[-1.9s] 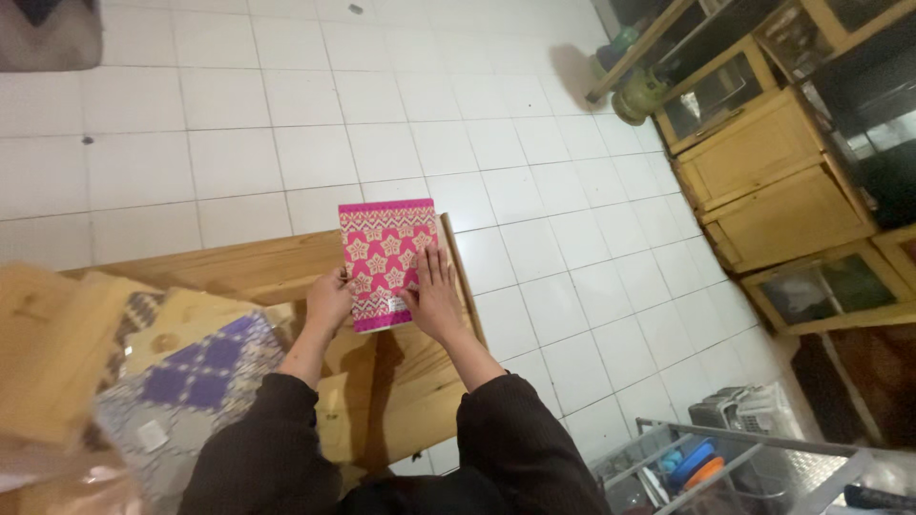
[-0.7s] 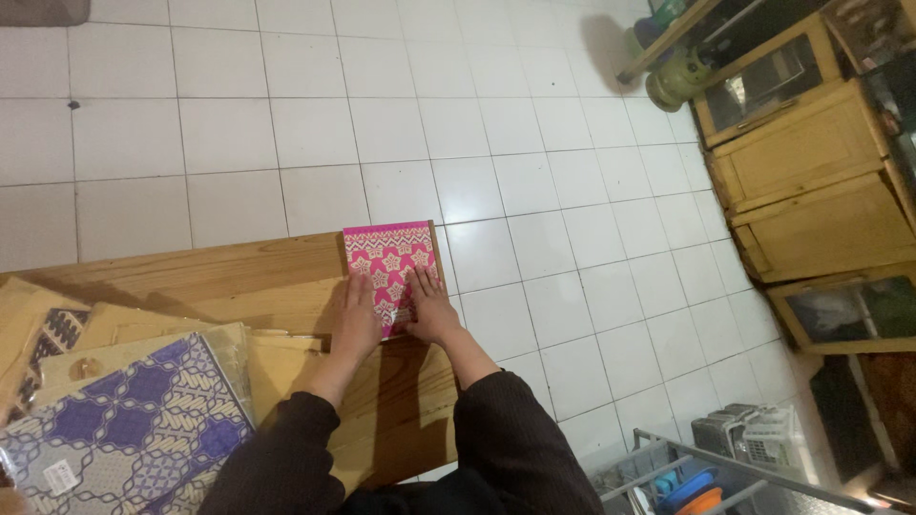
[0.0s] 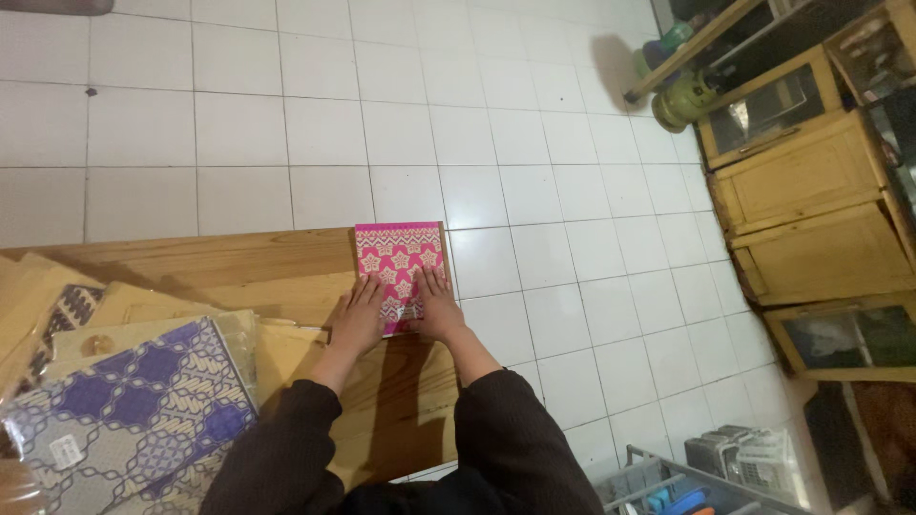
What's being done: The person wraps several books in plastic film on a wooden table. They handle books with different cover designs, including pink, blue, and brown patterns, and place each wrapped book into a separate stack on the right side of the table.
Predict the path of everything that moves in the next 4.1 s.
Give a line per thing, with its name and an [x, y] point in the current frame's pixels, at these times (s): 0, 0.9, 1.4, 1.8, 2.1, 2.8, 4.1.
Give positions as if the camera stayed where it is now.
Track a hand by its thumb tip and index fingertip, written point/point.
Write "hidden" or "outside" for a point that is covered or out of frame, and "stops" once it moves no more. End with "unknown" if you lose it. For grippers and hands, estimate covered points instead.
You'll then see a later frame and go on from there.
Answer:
pink star-patterned book: [401, 278] [375, 302] stops
blue batik-patterned book: [126, 409] [126, 409] [125, 406] [126, 406] [124, 405] [113, 357] [387, 258]
left hand: [380, 320]/[380, 282] [251, 342]/[237, 297] [125, 427]/[80, 359] [119, 418]/[65, 353] [110, 412]/[53, 372] [58, 360]/[42, 353] [350, 306]/[325, 267]
right hand: [409, 327]/[420, 268] [281, 330]/[293, 266] [199, 407]/[203, 324] [185, 411]/[203, 337] [171, 410]/[197, 341] [164, 395]/[222, 338] [399, 302]/[427, 255]

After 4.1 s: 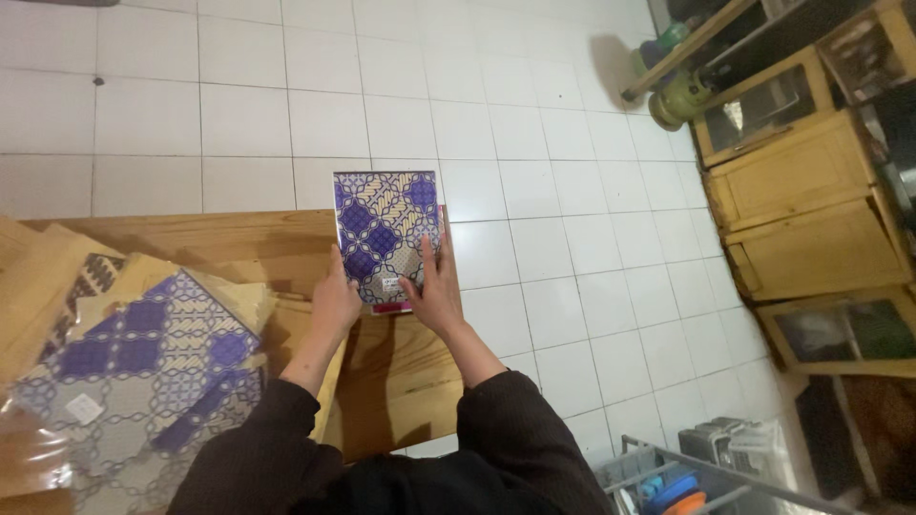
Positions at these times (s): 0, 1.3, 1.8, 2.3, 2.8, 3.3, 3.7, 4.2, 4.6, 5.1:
blue batik-patterned book: [389, 237] [404, 252] [403, 252] [404, 253] [404, 256] [403, 254] [408, 246] [416, 246] stops
left hand: [354, 284]/[329, 247] [383, 297]/[393, 265] [383, 307]/[393, 267] [384, 311]/[393, 271] [382, 306]/[392, 272] [383, 307]/[391, 270] [392, 305]/[395, 260] [315, 302]/[298, 256] [177, 342]/[154, 295] [131, 377]/[94, 325]
right hand: [401, 279]/[428, 234] [416, 305]/[418, 256] [417, 308]/[416, 257] [419, 308]/[416, 259] [421, 301]/[415, 260] [421, 299]/[415, 260] [423, 296]/[413, 256] [341, 301]/[348, 251] [231, 344]/[243, 292] [160, 386]/[182, 333]

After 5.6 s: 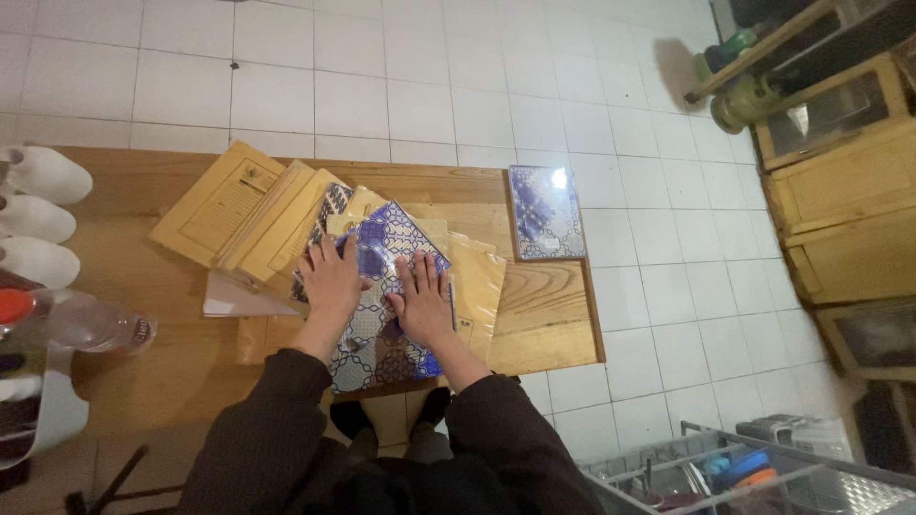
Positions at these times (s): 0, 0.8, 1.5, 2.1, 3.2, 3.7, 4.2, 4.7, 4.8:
blue batik-patterned book: [386, 272] [399, 262] [480, 202] [552, 194] [541, 208] [538, 208] [539, 205] stops
left hand: [369, 285]/[348, 234] [361, 264]/[360, 246] [452, 218]/[444, 199] [530, 223]/[524, 194] [529, 256]/[523, 220] [522, 255]/[519, 222] [526, 253]/[521, 218] [529, 248]/[521, 213] [524, 242]/[517, 208]
right hand: [390, 295]/[402, 258] [406, 285]/[444, 251] [489, 245]/[520, 214] [561, 229]/[590, 194] [543, 241]/[558, 207] [549, 257]/[556, 208] [548, 256]/[555, 208] [553, 251]/[557, 205] [553, 249]/[558, 203]

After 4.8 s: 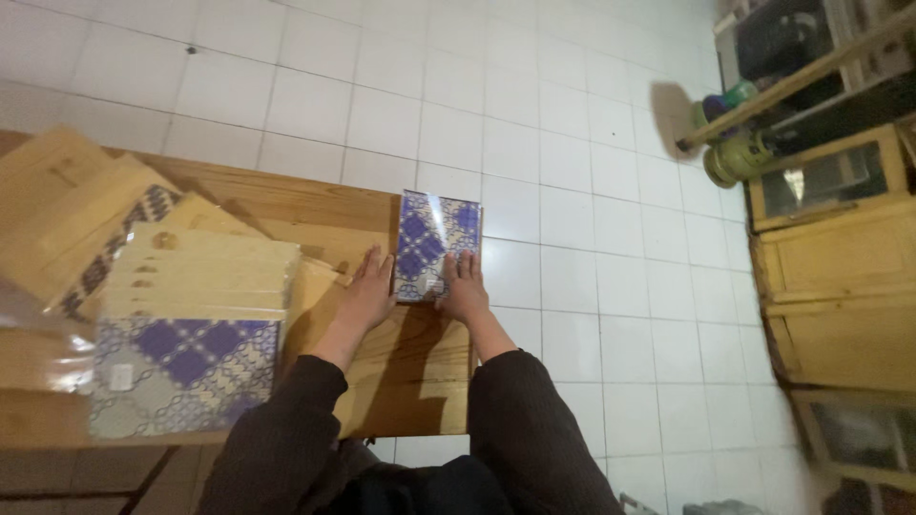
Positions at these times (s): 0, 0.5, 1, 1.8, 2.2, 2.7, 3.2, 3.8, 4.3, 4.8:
blue batik-patterned book: [186, 376] [186, 376] [172, 390] [182, 337] [182, 327] [177, 324] [193, 318] [313, 261] [413, 254] [422, 255]
left hand: [392, 295]/[390, 254] [268, 282]/[254, 234] [176, 391]/[199, 338] [164, 362]/[162, 313] [153, 384]/[153, 312] [150, 374]/[131, 291] [148, 341]/[145, 302] [293, 256]/[293, 249] [388, 253]/[390, 240] [405, 316]/[406, 267]
right hand: [438, 305]/[452, 252] [396, 305]/[422, 249] [270, 324]/[312, 284] [169, 406]/[205, 349] [199, 382]/[216, 326] [211, 374]/[219, 318] [218, 370]/[225, 314] [313, 309]/[349, 252] [407, 296]/[440, 238] [425, 303]/[446, 252]

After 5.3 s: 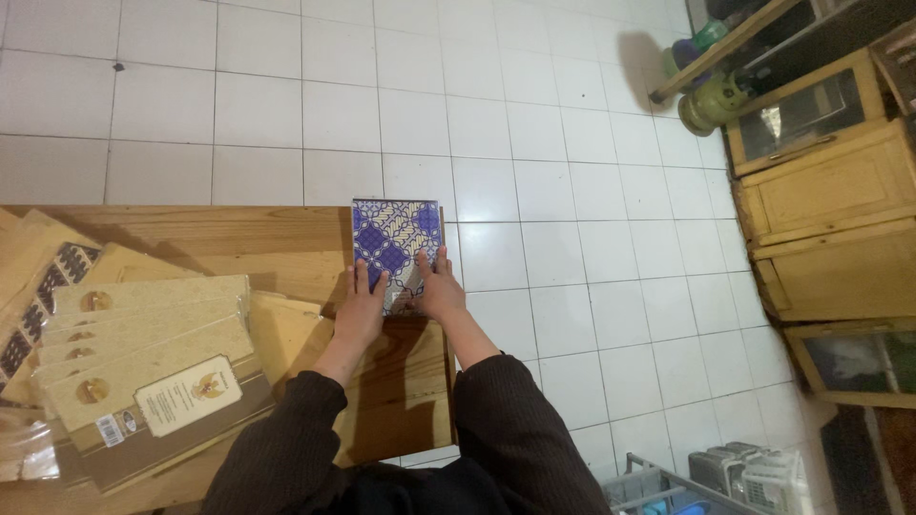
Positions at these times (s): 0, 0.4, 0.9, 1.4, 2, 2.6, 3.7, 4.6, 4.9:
blue batik-patterned book: [396, 257] [396, 258] [398, 259] [398, 257] [414, 247] [427, 244] stops
tan and brown book with eagle emblem: [159, 396] [159, 396] [159, 396] [159, 396] [159, 396] [159, 396] [81, 363] [54, 350] [56, 349]
left hand: [370, 309]/[385, 271] [368, 307]/[386, 272] [368, 305]/[386, 273] [370, 307]/[387, 273] [348, 306]/[342, 260] [233, 354]/[238, 314] [133, 374]/[116, 324] [74, 398]/[32, 346] [19, 384]/[26, 347]
right hand: [410, 306]/[423, 250] [412, 307]/[422, 250] [415, 308]/[422, 252] [415, 306]/[423, 250] [422, 290]/[429, 237] [278, 320]/[291, 264] [137, 423]/[144, 361] [150, 390]/[151, 342] [162, 385]/[156, 338]

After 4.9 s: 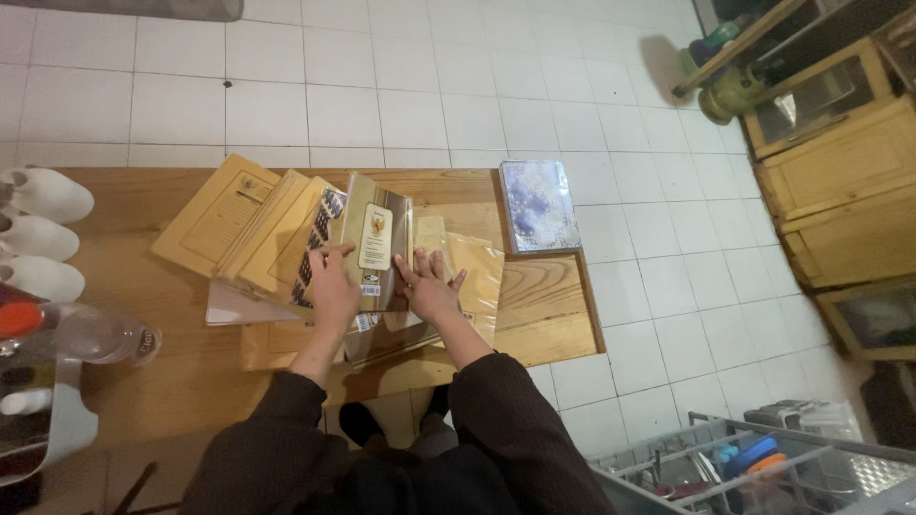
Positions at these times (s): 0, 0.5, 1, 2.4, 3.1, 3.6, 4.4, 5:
tan and brown book with eagle emblem: [372, 246] [419, 211] [526, 180] [532, 204] [538, 202] [530, 206] [531, 208] [545, 203]
left hand: [342, 274]/[351, 246] [383, 243]/[395, 214] [494, 204]/[500, 179] [508, 239]/[504, 215] [528, 258]/[538, 218] [513, 263]/[525, 229] [517, 258]/[529, 228] [517, 243]/[521, 210]
right hand: [406, 290]/[396, 256] [430, 267]/[442, 220] [531, 221]/[549, 185] [548, 246]/[552, 211] [554, 257]/[548, 210] [554, 248]/[544, 215] [554, 250]/[545, 215] [544, 251]/[549, 211]

